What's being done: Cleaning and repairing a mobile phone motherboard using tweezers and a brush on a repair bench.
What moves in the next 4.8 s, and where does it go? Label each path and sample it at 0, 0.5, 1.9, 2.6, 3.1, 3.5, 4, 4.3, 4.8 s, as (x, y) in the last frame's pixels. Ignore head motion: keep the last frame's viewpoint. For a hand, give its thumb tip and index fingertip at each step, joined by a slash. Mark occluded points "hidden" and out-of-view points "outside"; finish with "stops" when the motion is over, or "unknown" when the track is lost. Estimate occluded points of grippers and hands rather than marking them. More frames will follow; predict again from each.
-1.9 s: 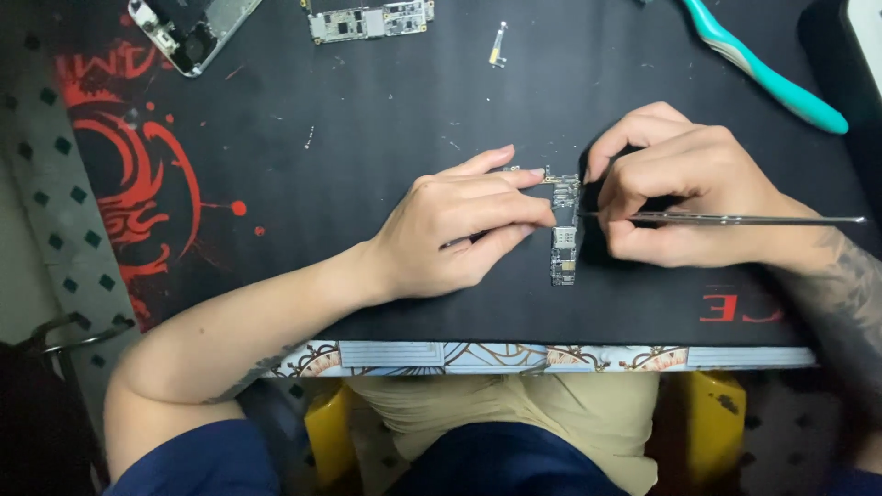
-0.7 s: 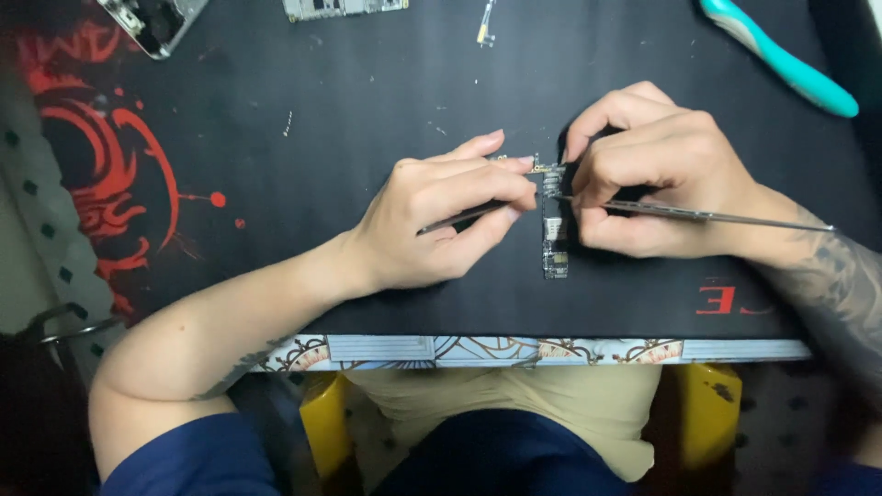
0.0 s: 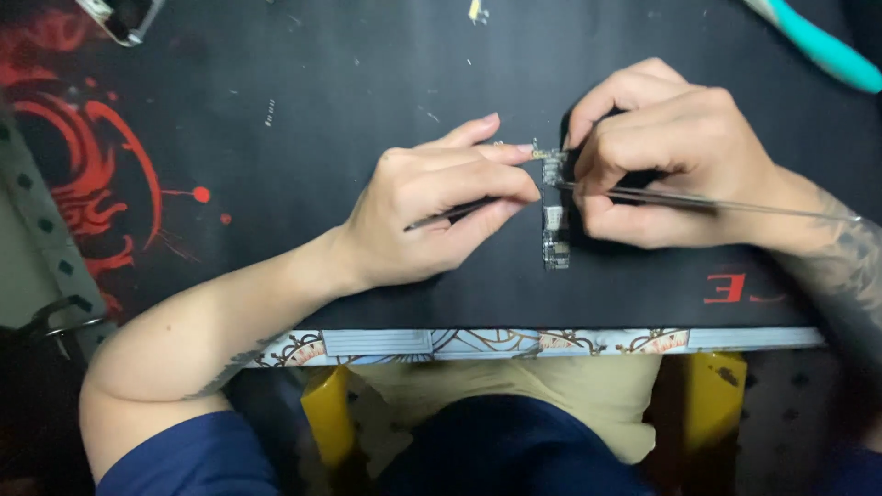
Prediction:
perforated steel tweezers: (710, 204) (710, 201) (742, 181) (724, 198) (717, 199) stops
right hand: (569, 198)/(611, 209) (570, 195)/(609, 207) (587, 164)/(614, 176) (571, 201)/(612, 210) stops

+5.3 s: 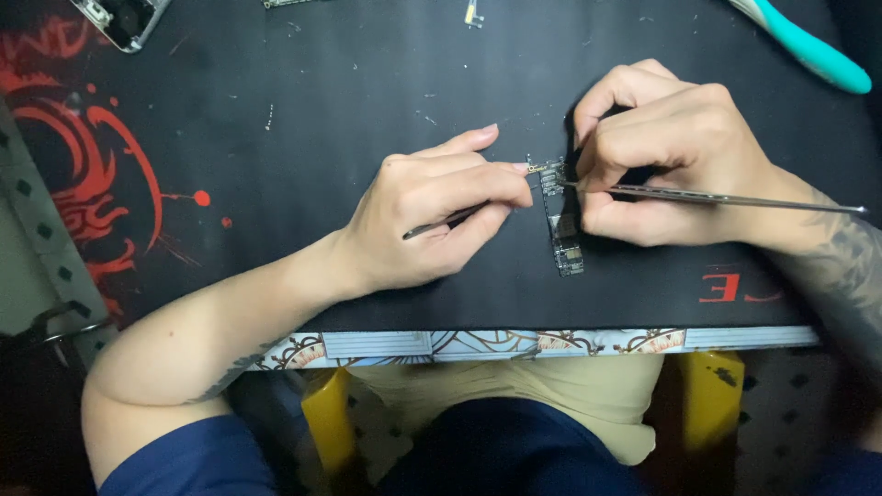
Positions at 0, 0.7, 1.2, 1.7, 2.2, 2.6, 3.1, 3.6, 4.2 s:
perforated steel tweezers: (714, 198) (712, 189) (715, 191) (709, 188) (700, 191) (703, 191) (711, 195) (710, 195) (727, 185)
right hand: (569, 197)/(618, 205) (573, 204)/(588, 204) (573, 216)/(593, 206) (571, 208)/(599, 204) (564, 203)/(600, 203) (562, 198)/(594, 203) (566, 204)/(600, 206) (567, 197)/(606, 203) (572, 195)/(612, 198)

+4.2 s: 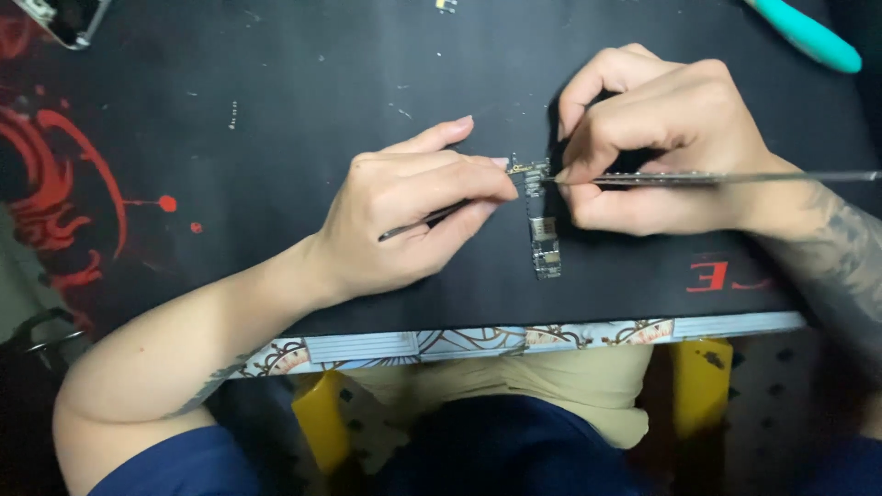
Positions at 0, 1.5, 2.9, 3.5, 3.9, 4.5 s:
perforated steel tweezers: (710, 178) (699, 199) (678, 151) (704, 160) (702, 183) (710, 184)
right hand: (551, 191)/(593, 193) (547, 200)/(595, 209) (548, 141)/(562, 136) (563, 157)/(583, 153) (551, 188)/(576, 187) (558, 189)/(587, 187)

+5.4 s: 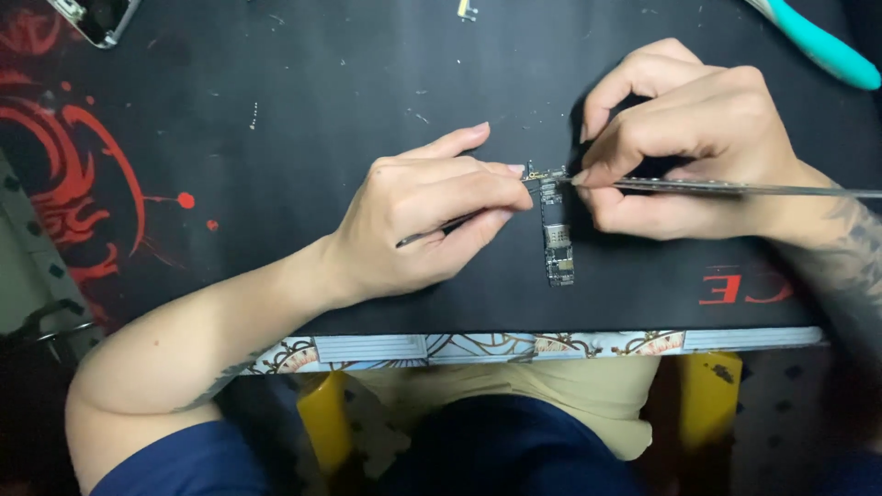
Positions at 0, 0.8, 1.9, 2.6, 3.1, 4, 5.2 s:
perforated steel tweezers: (724, 187) (711, 192) (711, 197) (710, 197) (715, 200) (731, 162) (707, 178)
right hand: (574, 190)/(601, 191) (564, 194)/(585, 194) (564, 197)/(589, 196) (565, 199)/(588, 198) (573, 208)/(599, 201) (589, 156)/(628, 109) (592, 209)/(613, 203)

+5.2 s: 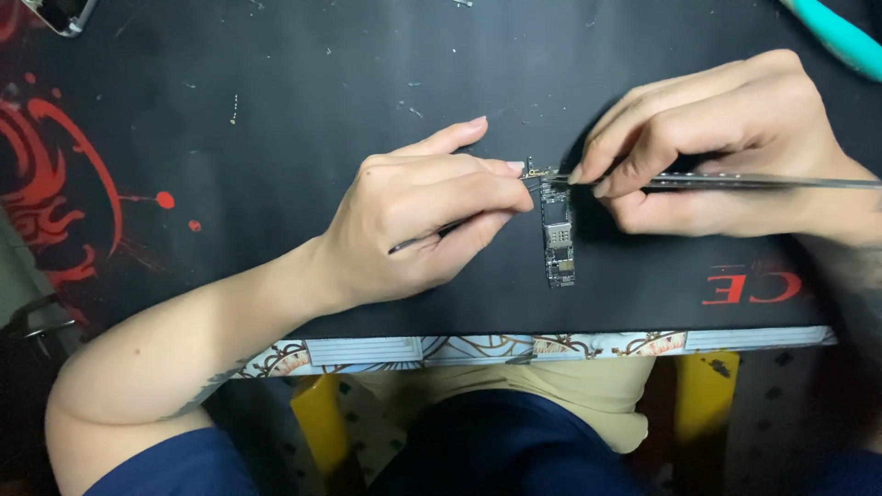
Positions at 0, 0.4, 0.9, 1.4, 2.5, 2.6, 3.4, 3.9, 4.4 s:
perforated steel tweezers: (719, 180) (718, 178) (720, 177) (716, 182) (730, 198) (730, 198) (740, 163) (727, 181) (725, 183)
right hand: (595, 212)/(617, 206) (594, 209)/(628, 204) (594, 207)/(629, 203) (590, 210)/(631, 207) (602, 222)/(639, 209) (601, 226)/(645, 208) (616, 193)/(661, 181) (599, 205)/(643, 197) (601, 209)/(644, 200)

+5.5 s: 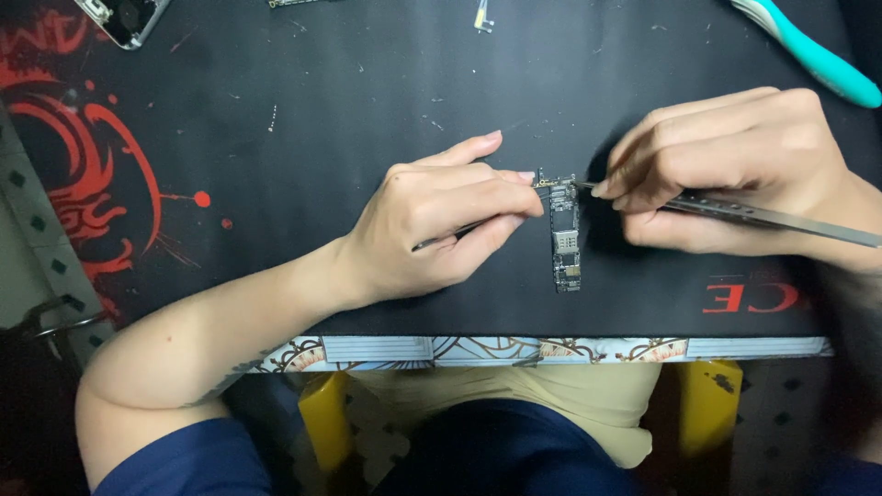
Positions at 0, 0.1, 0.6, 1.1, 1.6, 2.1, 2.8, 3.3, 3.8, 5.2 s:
perforated steel tweezers: (733, 212) (733, 212) (743, 182) (737, 187) (806, 138) (816, 126) (812, 114) (726, 173) (713, 174) (711, 216)
thin dark metal pick tool: (470, 227) (469, 227) (471, 228) (470, 228) (472, 227) (474, 225) (469, 234) (476, 241) (471, 245) (486, 279)
left hand: (513, 207)/(533, 212) (516, 206)/(530, 213) (515, 205)/(530, 213) (515, 207)/(530, 216) (516, 206)/(531, 215) (518, 206)/(533, 215) (523, 211)/(535, 215) (531, 220)/(536, 225) (528, 223)/(538, 225) (521, 252)/(550, 255)
right hand: (606, 229)/(655, 217) (607, 231)/(655, 217) (636, 208)/(653, 200) (620, 153)/(654, 164) (738, 116)/(680, 117) (758, 109)/(685, 127) (743, 96)/(688, 125) (617, 136)/(637, 113) (623, 114)/(640, 109) (596, 232)/(651, 241)

